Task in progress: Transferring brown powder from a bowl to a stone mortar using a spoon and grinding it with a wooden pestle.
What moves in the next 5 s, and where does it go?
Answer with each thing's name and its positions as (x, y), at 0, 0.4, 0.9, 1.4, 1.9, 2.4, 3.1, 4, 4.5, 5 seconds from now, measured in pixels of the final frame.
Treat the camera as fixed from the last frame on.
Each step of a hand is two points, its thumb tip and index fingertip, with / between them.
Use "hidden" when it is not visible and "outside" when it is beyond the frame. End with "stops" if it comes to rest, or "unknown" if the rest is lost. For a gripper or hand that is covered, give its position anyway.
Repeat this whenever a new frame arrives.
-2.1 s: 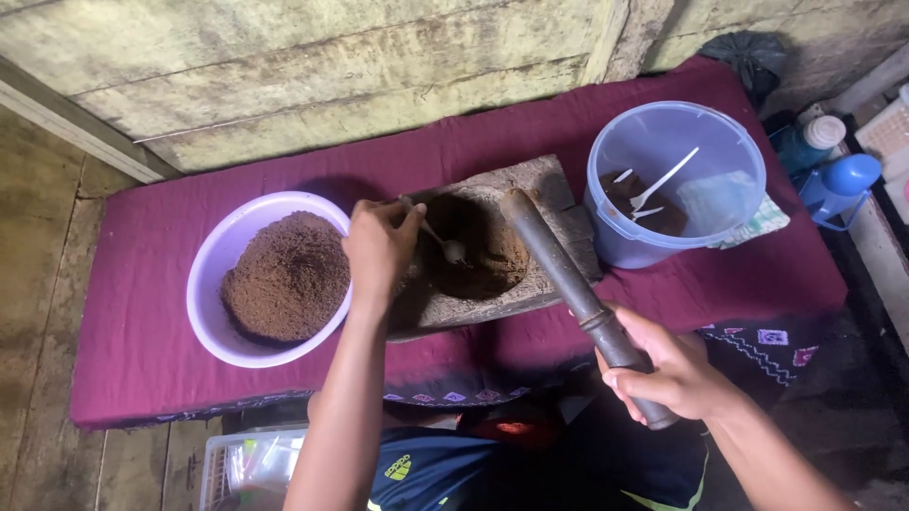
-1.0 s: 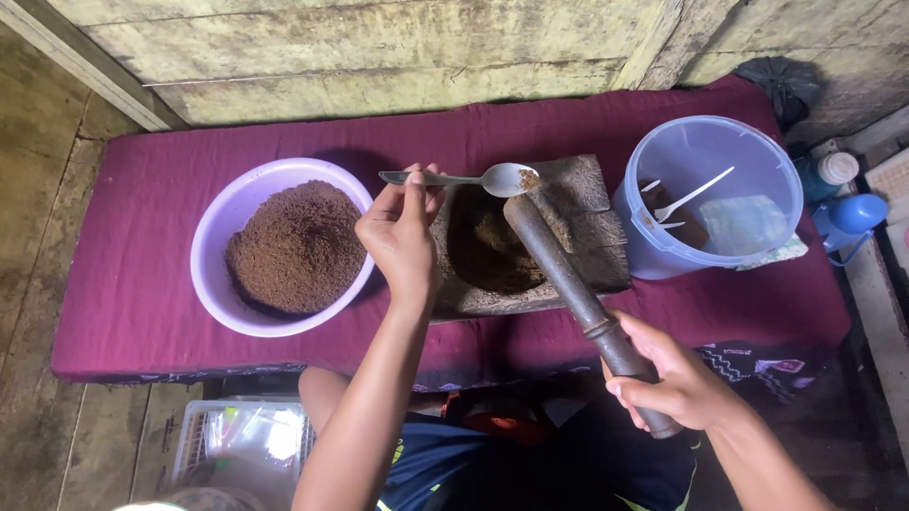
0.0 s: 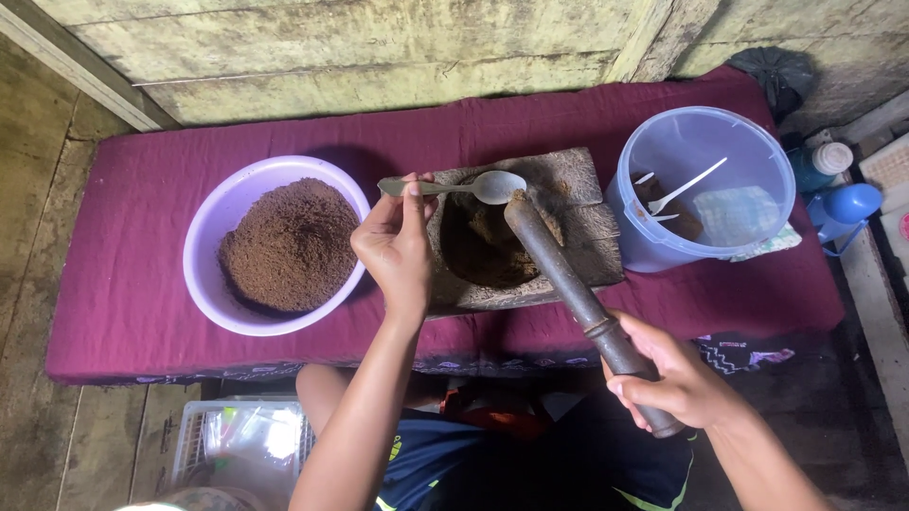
metal spoon: (454, 187) (452, 193) (451, 186) (450, 180) (447, 183) (479, 154) (500, 168) (468, 165) (481, 179) (448, 210)
long dark pestle: (588, 312) (586, 312) (583, 313) (583, 310) (583, 315) (596, 319) (611, 324) (648, 328) (700, 346) (698, 341)
left hand: (413, 186)/(423, 178) (429, 187)/(443, 198) (445, 201)/(448, 189) (414, 192)/(420, 182) (411, 184)/(421, 176) (451, 159)/(462, 149) (491, 165)/(498, 157) (437, 164)/(442, 154) (462, 176)/(462, 165) (441, 184)/(403, 152)
right hand: (609, 387)/(583, 314) (607, 386)/(582, 313) (604, 385)/(579, 319) (604, 383)/(576, 317) (605, 386)/(579, 323) (617, 393)/(591, 320) (634, 397)/(604, 331) (665, 405)/(637, 344) (708, 425)/(684, 343) (707, 421)/(685, 340)

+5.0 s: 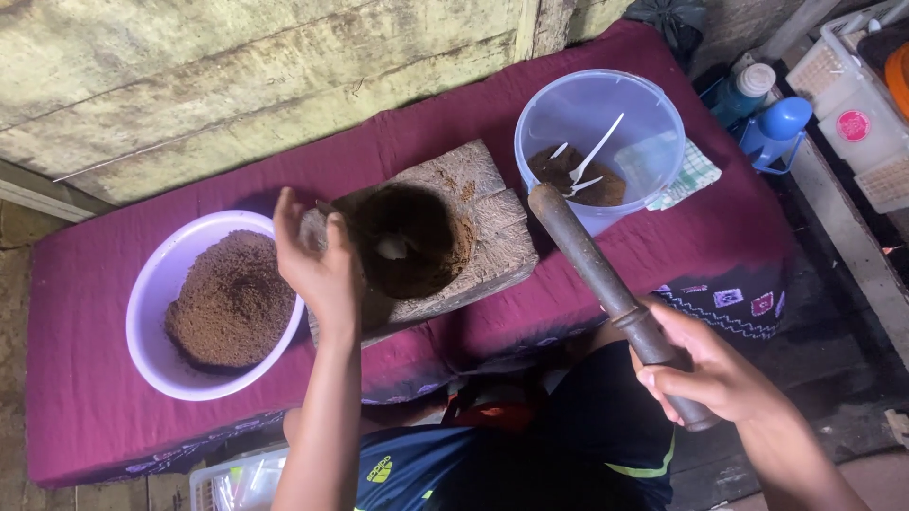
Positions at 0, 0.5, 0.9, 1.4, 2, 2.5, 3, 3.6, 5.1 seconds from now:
long dark pestle: (618, 302) (611, 300) (644, 329) (638, 339) (583, 307) (561, 294) stops
left hand: (332, 213)/(290, 191) (485, 272)/(466, 229) (562, 323)/(534, 273) (567, 339)/(547, 292) (561, 331)/(541, 285) (550, 326)/(531, 283) (552, 320)/(540, 281) (551, 323)/(537, 281) (303, 298)/(271, 263)
right hand: (640, 378)/(609, 303) (631, 376)/(601, 311) (660, 404)/(638, 358) (654, 411)/(633, 350) (598, 366)/(586, 313) (573, 343)/(567, 298) (566, 336)/(580, 295) (586, 310)/(595, 284) (378, 216)/(361, 180)

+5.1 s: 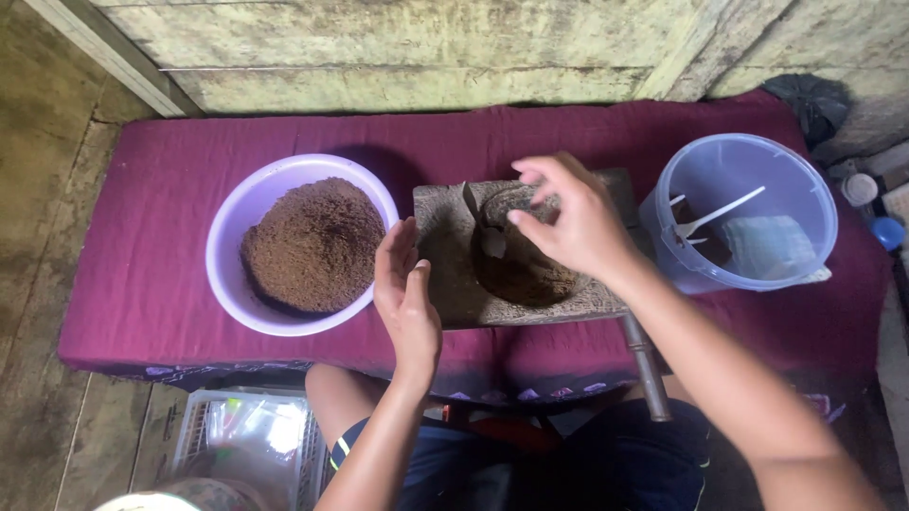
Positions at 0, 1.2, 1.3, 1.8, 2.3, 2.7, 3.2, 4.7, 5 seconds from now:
metal spoon: (481, 221) (634, 193) (635, 188) (665, 209) (613, 251) (545, 245) (587, 244) (548, 302) (589, 244)
left hand: (425, 267)/(403, 223) (403, 158)/(402, 152) (396, 160)/(396, 149) (405, 173)/(418, 157) (437, 177)/(442, 184) (442, 187)/(444, 199) (452, 188)/(446, 200) (439, 195)/(446, 206) (440, 196)/(446, 207)
right hand: (519, 210)/(520, 171) (643, 198)/(629, 194) (656, 191)/(642, 191) (697, 223)/(676, 222) (630, 257)/(619, 263) (553, 255)/(538, 251) (587, 254)/(574, 250) (558, 302)/(539, 303) (607, 262)/(588, 258)

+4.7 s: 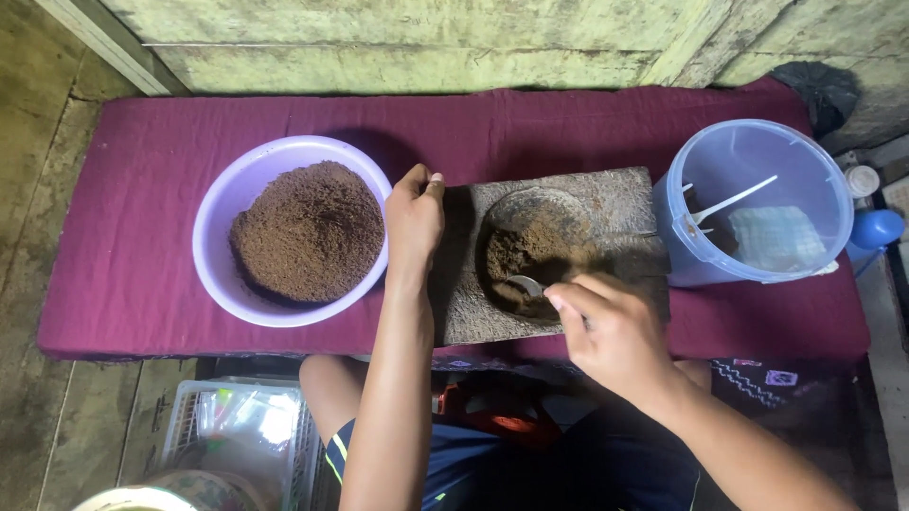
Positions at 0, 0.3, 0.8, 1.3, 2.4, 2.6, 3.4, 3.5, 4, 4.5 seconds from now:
metal spoon: (551, 297) (594, 237) (567, 258) (579, 233) (622, 209) (653, 181) (641, 165) (632, 165) (492, 162) (342, 164)
left hand: (437, 184)/(444, 195) (437, 184)/(444, 197) (436, 187)/(445, 198) (436, 170)/(444, 180) (363, 169)/(369, 147) (383, 190)/(422, 158) (483, 194)/(536, 168) (484, 193)/(523, 188) (363, 203)/(407, 159) (224, 284)/(229, 240)
right hand: (562, 298)/(542, 298) (614, 256)/(594, 252) (584, 252)/(571, 249) (605, 221)/(589, 214) (652, 200)/(637, 188) (688, 169)/(666, 167) (676, 146)/(655, 147) (664, 148)/(647, 151) (512, 133)/(501, 134) (354, 138)/(340, 139)

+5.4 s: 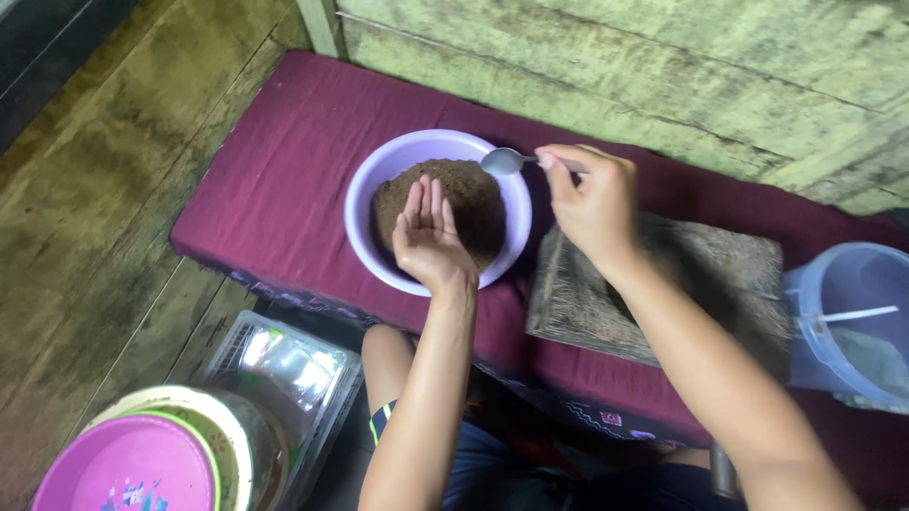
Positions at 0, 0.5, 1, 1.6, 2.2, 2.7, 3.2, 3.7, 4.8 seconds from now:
metal spoon: (534, 159) (781, 264) (664, 284) (677, 344) (690, 330) (687, 318) (722, 298) (797, 288) (805, 276)
left hand: (400, 217)/(416, 183) (563, 150)/(580, 127) (584, 190)/(579, 197) (588, 198)/(585, 204) (588, 209)/(591, 222) (592, 201)/(590, 210) (588, 162)/(599, 172) (581, 196)/(623, 181) (643, 241)/(693, 229)
right hand: (548, 157)/(536, 153) (804, 268)/(796, 259) (665, 285)/(650, 281) (692, 345)/(673, 339) (701, 330)/(693, 323) (709, 317)/(694, 308) (748, 293)/(741, 283) (828, 281)/(814, 275) (843, 265)/(828, 264)

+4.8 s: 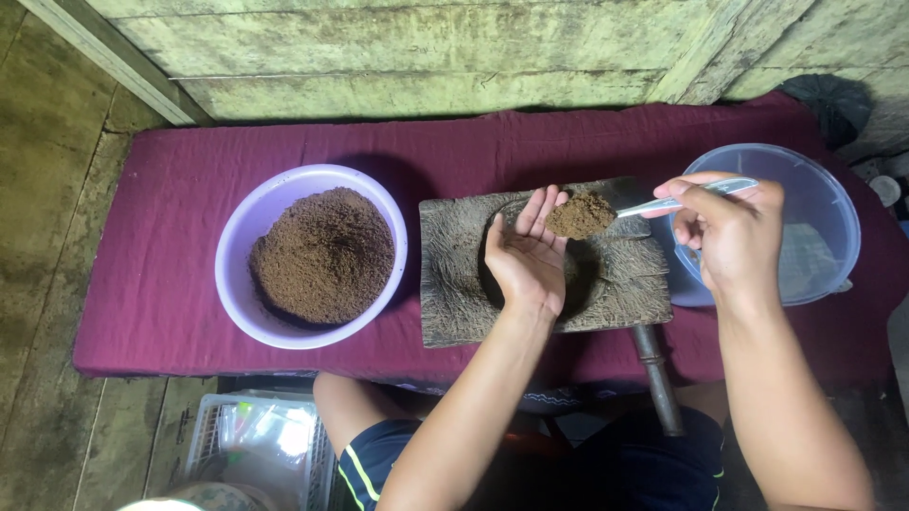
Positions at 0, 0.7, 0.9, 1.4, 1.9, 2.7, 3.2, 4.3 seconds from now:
metal spoon: (645, 207) (468, 170) (395, 172) (306, 212) (331, 201) (617, 224) (592, 269) (595, 250)
left hand: (500, 218)/(545, 190) (270, 238)/(298, 190) (199, 279)/(217, 228) (177, 321)/(192, 272) (202, 302)/(220, 254) (358, 189)/(368, 164) (418, 185)/(445, 201) (408, 191)/(447, 208)
right hand: (673, 186)/(661, 189) (484, 141)/(475, 146) (399, 143)/(400, 143) (311, 210)/(292, 212) (342, 190)/(330, 194) (643, 222)/(629, 218) (613, 276)/(588, 273) (612, 257)/(596, 253)

